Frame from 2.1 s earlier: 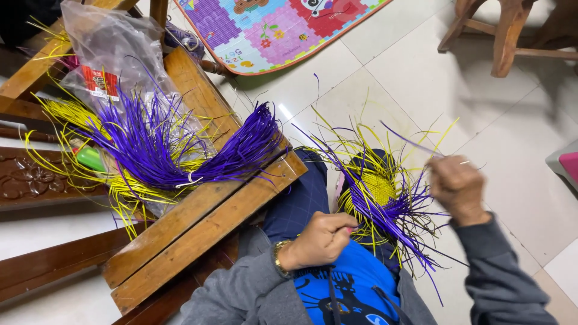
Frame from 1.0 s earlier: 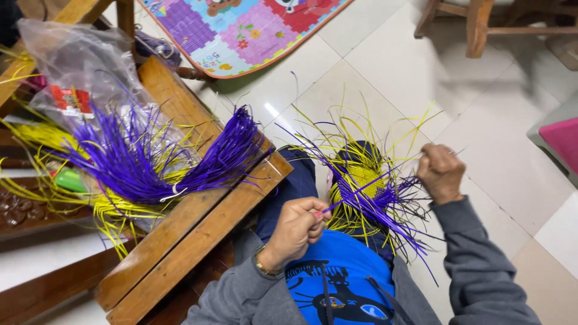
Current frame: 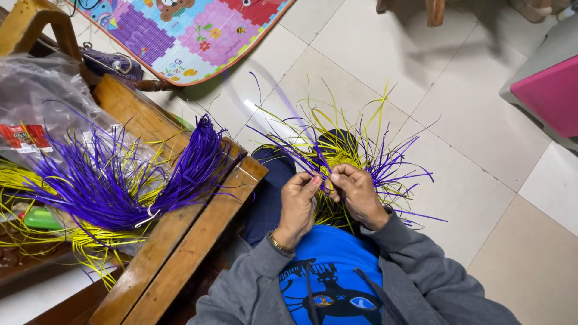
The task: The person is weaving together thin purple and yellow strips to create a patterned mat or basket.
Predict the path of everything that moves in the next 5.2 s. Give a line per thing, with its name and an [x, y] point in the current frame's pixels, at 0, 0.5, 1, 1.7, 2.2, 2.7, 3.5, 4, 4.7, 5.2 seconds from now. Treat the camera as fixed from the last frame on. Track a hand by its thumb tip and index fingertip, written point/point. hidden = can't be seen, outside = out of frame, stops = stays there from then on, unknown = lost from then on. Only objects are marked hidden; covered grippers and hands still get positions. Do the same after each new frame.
single thin purple strip: [316, 164] [251, 171] [312, 171] [351, 184] [234, 183] [323, 211] [333, 214] hidden hidden hidden
left hand: [324, 176]/[323, 177] [251, 175]/[259, 180] [319, 180]/[322, 177] [281, 191]/[291, 180] [170, 201]/[166, 189] [315, 179]/[313, 182] [319, 170]/[319, 171] [320, 173]/[317, 181] [316, 167]/[317, 176] [314, 167]/[316, 174]
right hand: [332, 175]/[331, 176] [387, 147]/[386, 143] [323, 184]/[321, 180] [425, 189]/[422, 198] [333, 174]/[319, 163] [341, 200]/[332, 203] [331, 176]/[333, 174] [326, 173]/[324, 175] [327, 164]/[328, 161] [321, 184]/[319, 184]

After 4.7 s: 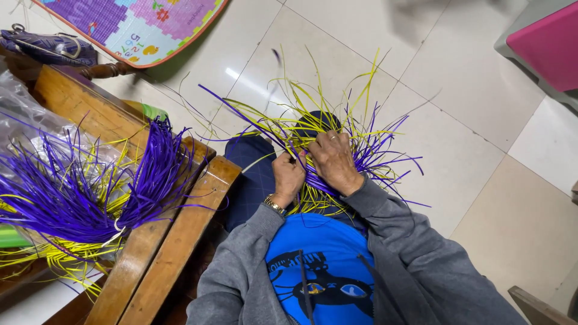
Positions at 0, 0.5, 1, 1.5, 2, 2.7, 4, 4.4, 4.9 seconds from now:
left hand: [301, 153]/[303, 162] [298, 153]/[301, 161] [298, 154]/[298, 157] [297, 154]/[297, 157] [307, 159]/[306, 161] [308, 161]/[308, 167] [308, 150]/[311, 161] [306, 150]/[305, 149] [302, 161]/[301, 162]
right hand: [311, 151]/[312, 149] [307, 172]/[305, 172] [300, 183]/[301, 174] [298, 176]/[290, 165] [309, 166]/[309, 165] [321, 157]/[326, 164] [324, 161]/[322, 160] stops

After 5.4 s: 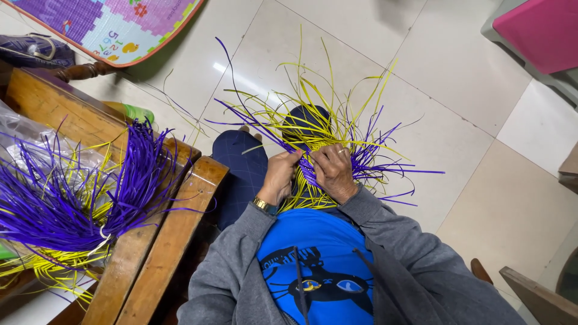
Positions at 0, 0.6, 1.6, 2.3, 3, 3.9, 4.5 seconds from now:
right hand: [314, 156]/[312, 156] [311, 158]/[314, 157] [308, 158]/[299, 149] [315, 166]/[310, 162] [314, 158]/[313, 165] [343, 137]/[317, 151] [318, 156]/[315, 162]

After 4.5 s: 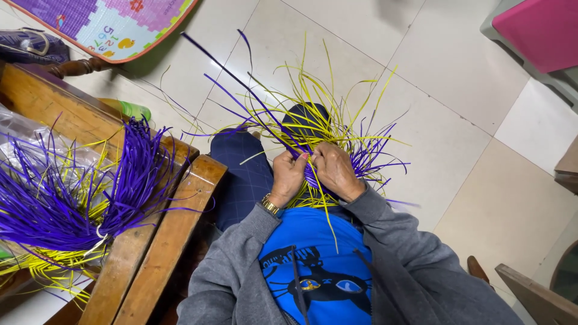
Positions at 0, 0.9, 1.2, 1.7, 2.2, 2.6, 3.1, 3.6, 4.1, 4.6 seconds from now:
left hand: [305, 155]/[308, 157] [307, 154]/[307, 158] [288, 141]/[287, 147] [302, 163]/[303, 163] [299, 165]/[304, 168] [300, 163]/[304, 167] [300, 161]/[304, 164] [302, 160]/[306, 161] stops
right hand: [318, 154]/[316, 160] [317, 170]/[315, 162] [319, 173]/[314, 163] [311, 167]/[310, 158] [316, 160]/[308, 156] [315, 160]/[311, 157] [318, 161]/[315, 154] [311, 165]/[303, 156] [317, 165]/[315, 170] [286, 175]/[282, 181]

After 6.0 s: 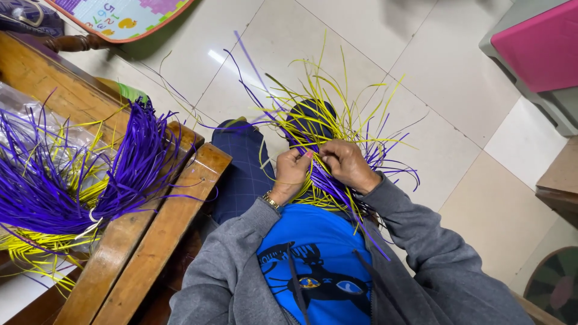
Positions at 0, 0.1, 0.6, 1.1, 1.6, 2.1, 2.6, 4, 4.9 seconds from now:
left hand: [310, 155]/[314, 156] [312, 157]/[315, 159] [310, 156]/[313, 159] [310, 163]/[307, 170] [304, 149]/[306, 156] [303, 163]/[308, 159] [302, 165]/[310, 163] [307, 158]/[310, 154] [308, 160]/[312, 162]
right hand: [327, 157]/[321, 158] [330, 156]/[323, 160] [323, 161]/[322, 171] [309, 168]/[311, 179] [315, 171]/[319, 174] [321, 162]/[313, 158] [315, 169]/[315, 171] [320, 154]/[309, 145] [318, 156]/[311, 157]

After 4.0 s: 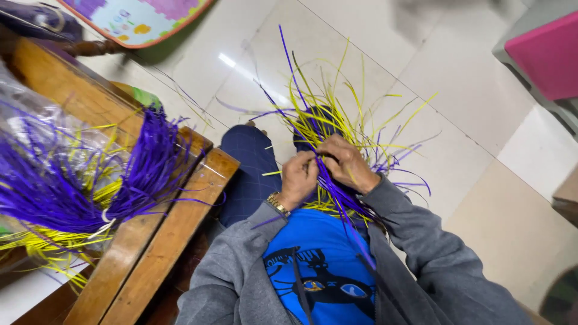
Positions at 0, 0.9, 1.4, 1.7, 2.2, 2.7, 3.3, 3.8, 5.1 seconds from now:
left hand: [314, 161]/[316, 157] [314, 163]/[318, 165] [313, 160]/[319, 159] [319, 161]/[323, 161] [320, 158]/[320, 159] [316, 161]/[319, 162] [321, 159]/[322, 163] [325, 160]/[317, 169] [319, 154]/[319, 164]
right hand: [327, 157]/[315, 148] [325, 159]/[317, 160] [325, 162]/[322, 164] [321, 158]/[319, 159] [322, 156]/[322, 155] [327, 163]/[321, 160] [337, 164]/[327, 165] [324, 165]/[325, 164] [319, 203]/[319, 171]

